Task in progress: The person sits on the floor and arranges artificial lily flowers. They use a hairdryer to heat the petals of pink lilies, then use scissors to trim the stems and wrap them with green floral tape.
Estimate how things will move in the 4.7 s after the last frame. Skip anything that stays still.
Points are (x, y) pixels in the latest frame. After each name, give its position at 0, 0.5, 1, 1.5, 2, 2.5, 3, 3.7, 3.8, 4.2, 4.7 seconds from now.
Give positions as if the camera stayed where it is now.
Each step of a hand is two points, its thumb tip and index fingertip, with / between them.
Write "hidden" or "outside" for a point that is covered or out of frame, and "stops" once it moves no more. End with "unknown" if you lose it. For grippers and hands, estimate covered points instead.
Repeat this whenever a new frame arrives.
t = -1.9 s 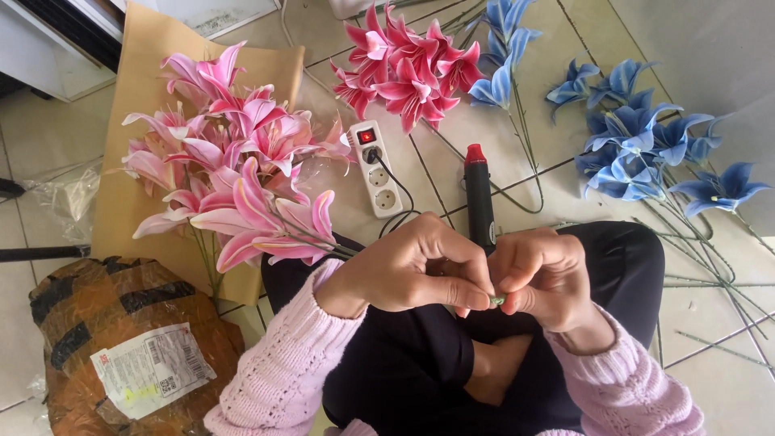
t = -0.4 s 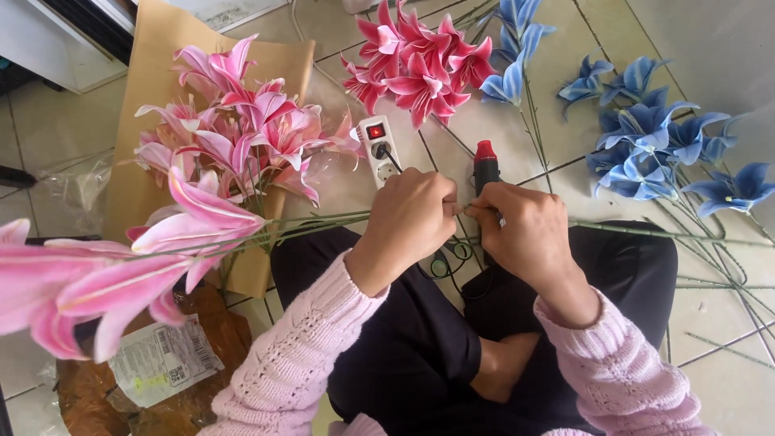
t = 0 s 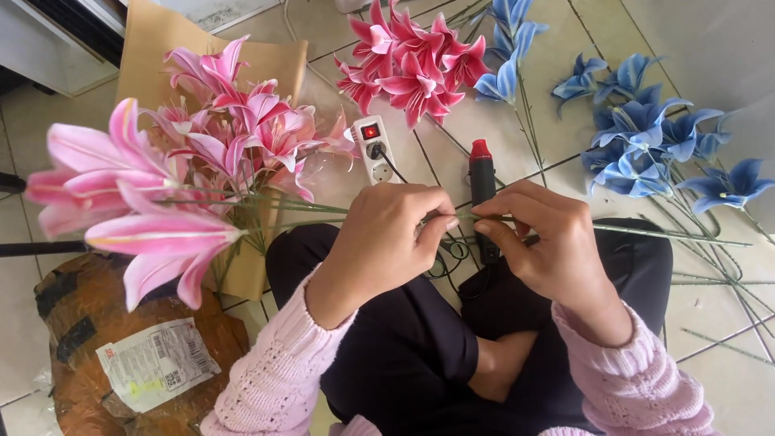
pink artificial lily sprig: (163, 212) (228, 224) (307, 212) (287, 195) (149, 237) (272, 219) (272, 209) (251, 226) (260, 217) (277, 212) (152, 232)
long green stem piece: (624, 230) hidden hidden hidden (645, 229) hidden hidden hidden hidden hidden (623, 229)
left hand: (440, 220)/(441, 227) (471, 241)/(452, 263) (491, 287)/(482, 285) (501, 238)/(486, 243) (453, 210)/(458, 218) (465, 246)/(452, 262) (468, 231)/(456, 243) (445, 233)/(442, 246) (453, 238)/(444, 250) (450, 239)/(441, 244) (435, 213)/(435, 219)
right hand: (481, 216)/(477, 217) (483, 245)/(490, 255) (499, 292)/(503, 275) (517, 240)/(538, 239) (494, 210)/(501, 217) (474, 250)/(489, 250) (479, 230)/(493, 234) (469, 230)/(476, 236) (464, 240)/(477, 241) (454, 236)/(471, 238) (469, 205)/(479, 217)

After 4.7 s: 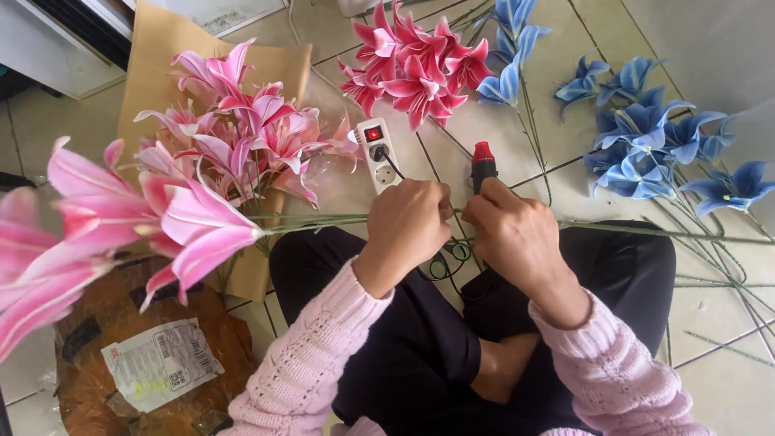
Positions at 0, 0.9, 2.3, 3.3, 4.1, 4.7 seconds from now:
pink artificial lily sprig: (157, 230) (268, 198) (273, 196) (276, 188) (183, 207) (150, 244)
long green stem piece: (624, 229) (592, 201) (616, 198) hidden (601, 240) (672, 148)
left hand: (436, 213)/(437, 218) (457, 212)/(451, 220) (480, 218)/(474, 224) (488, 231)/(477, 245) (456, 232)/(446, 252) (433, 238)/(438, 240)
right hand: (470, 205)/(480, 217) (478, 209)/(483, 209) (498, 207)/(506, 208) (494, 233)/(499, 232) (490, 231)/(484, 248) (686, 159)/(683, 145)

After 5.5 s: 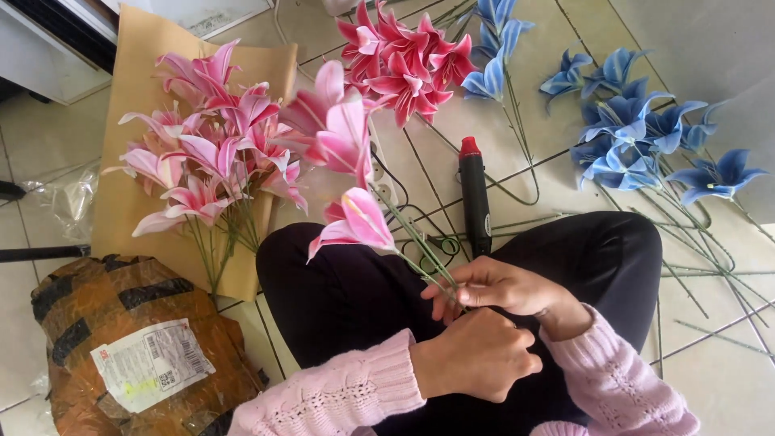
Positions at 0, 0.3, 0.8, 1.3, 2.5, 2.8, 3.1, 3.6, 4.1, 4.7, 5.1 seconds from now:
pink artificial lily sprig: (351, 176) (424, 124) (468, 92) (436, 100) (393, 74) (408, 134) (397, 146) (392, 157) (388, 166) stops
black heat gun with red nozzle: (475, 196) (475, 196) (475, 196) (475, 196) (475, 190) (504, 165) (559, 181) (481, 256) (459, 239) (463, 230) (454, 232)
left hand: (508, 370)/(515, 369) (510, 348)/(504, 349) (490, 308)/(495, 290) (459, 297)/(461, 286) (359, 120)/(368, 109) (354, 134)/(366, 138) (343, 122)/(364, 145) (349, 129)/(367, 151) (355, 133)/(368, 152) (362, 138)/(371, 155) (366, 143)/(373, 157)
right hand: (458, 296)/(431, 301) (471, 262)/(465, 268) (472, 233)/(461, 230) (465, 232)/(450, 201) (460, 230)/(492, 206) (506, 197)/(502, 182) (541, 277)/(558, 201) (520, 357)/(507, 248) (512, 330)/(492, 239) (515, 321)/(494, 225) (511, 326)/(487, 230)

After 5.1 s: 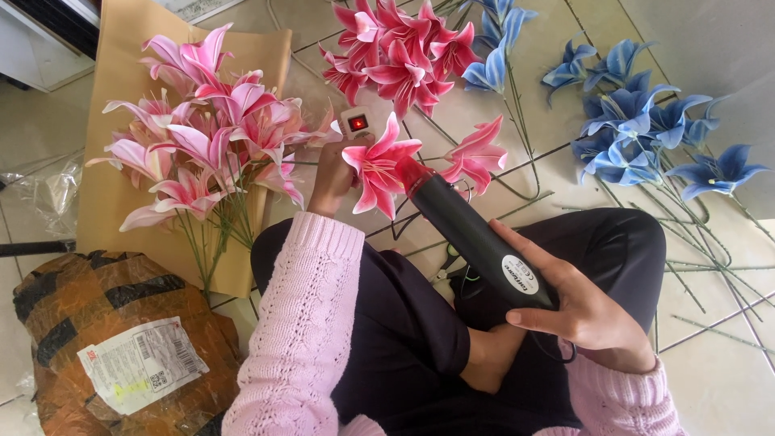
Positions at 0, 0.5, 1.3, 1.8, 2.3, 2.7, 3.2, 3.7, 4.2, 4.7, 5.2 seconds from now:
black heat gun with red nozzle: (477, 240) (459, 249) (483, 234) (492, 239) (492, 235) (488, 254) (477, 273) (460, 270) (473, 268) (461, 250) (477, 232)
left hand: (364, 139)/(371, 154) (371, 136)/(385, 143) (369, 135)/(372, 160) (369, 136)/(372, 157) (370, 137)/(379, 143) (365, 139)/(375, 137) (364, 140)/(376, 137) (366, 134)/(372, 155) stops
right hand: (517, 327)/(492, 230) (507, 338)/(477, 238) (517, 316)/(495, 221) (524, 317)/(504, 227) (523, 315)/(507, 223) (526, 333)/(504, 240) (528, 355)/(489, 258) (514, 352)/(471, 255) (521, 349)/(483, 253) (503, 341)/(478, 238) (513, 321)/(491, 225)

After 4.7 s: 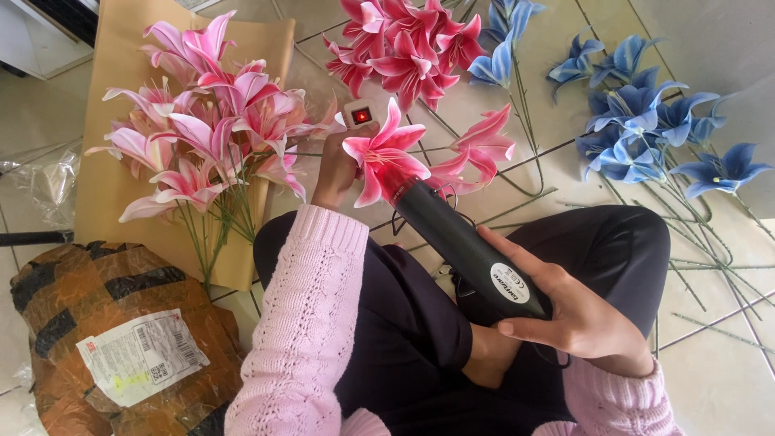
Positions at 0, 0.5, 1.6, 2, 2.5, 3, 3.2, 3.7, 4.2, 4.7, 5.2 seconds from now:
pink artificial lily sprig: (390, 151) (386, 153) (391, 155) (390, 155) (390, 155) (391, 154) (391, 153) (385, 155) (389, 155) (387, 151) (368, 158)
black heat gun with red nozzle: (464, 246) (480, 228) (493, 226) (491, 245) (478, 270) (461, 255) (457, 247) (481, 219) (497, 232) (535, 238) (560, 166)
left hand: (367, 127)/(375, 146) (370, 126)/(377, 146) (370, 128)/(379, 148) (370, 128)/(377, 150) (370, 128)/(378, 150) (370, 128)/(380, 146) (371, 127)/(379, 147) (369, 128)/(378, 146) (368, 128)/(377, 148) (364, 125)/(376, 130) (298, 124)/(354, 87)
right hand: (505, 338)/(481, 234) (516, 317)/(494, 220) (523, 309)/(507, 217) (525, 328)/(507, 234) (527, 353)/(489, 254) (514, 346)/(476, 243) (507, 341)/(474, 236) (519, 313)/(498, 213) (529, 317)/(513, 223) (563, 346)/(553, 229) (541, 213)/(551, 188)

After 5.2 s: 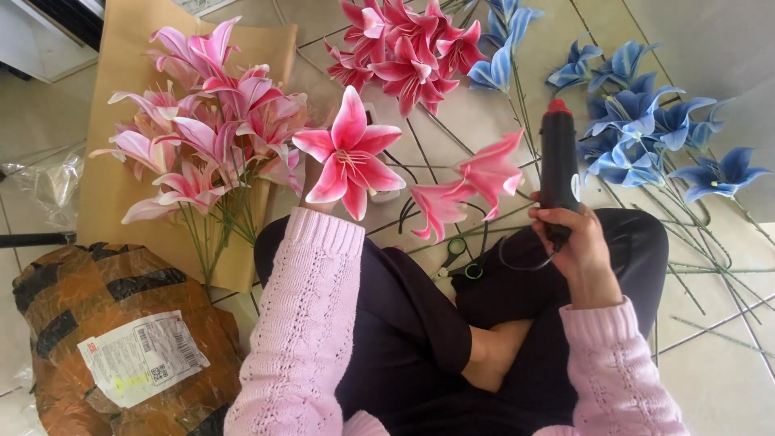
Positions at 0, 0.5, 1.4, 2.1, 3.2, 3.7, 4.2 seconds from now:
pink artificial lily sprig: (369, 160) (426, 196) (433, 150) (465, 187) (419, 191) stops
black heat gun with red nozzle: (558, 170) (488, 142) (561, 122) (554, 174) (556, 211) (551, 272) (550, 272)
left hand: (301, 127)/(356, 91) (386, 183)/(382, 190) (417, 143)/(425, 154) (444, 177)/(429, 169) (437, 174)/(440, 150) (421, 164)/(425, 142) (413, 159)/(422, 144)
right hand: (540, 216)/(550, 191) (496, 218)/(476, 175) (538, 216)/(546, 154) (531, 284)/(547, 201) (568, 330)/(573, 227) (592, 359)/(582, 272) (589, 359)/(580, 270)

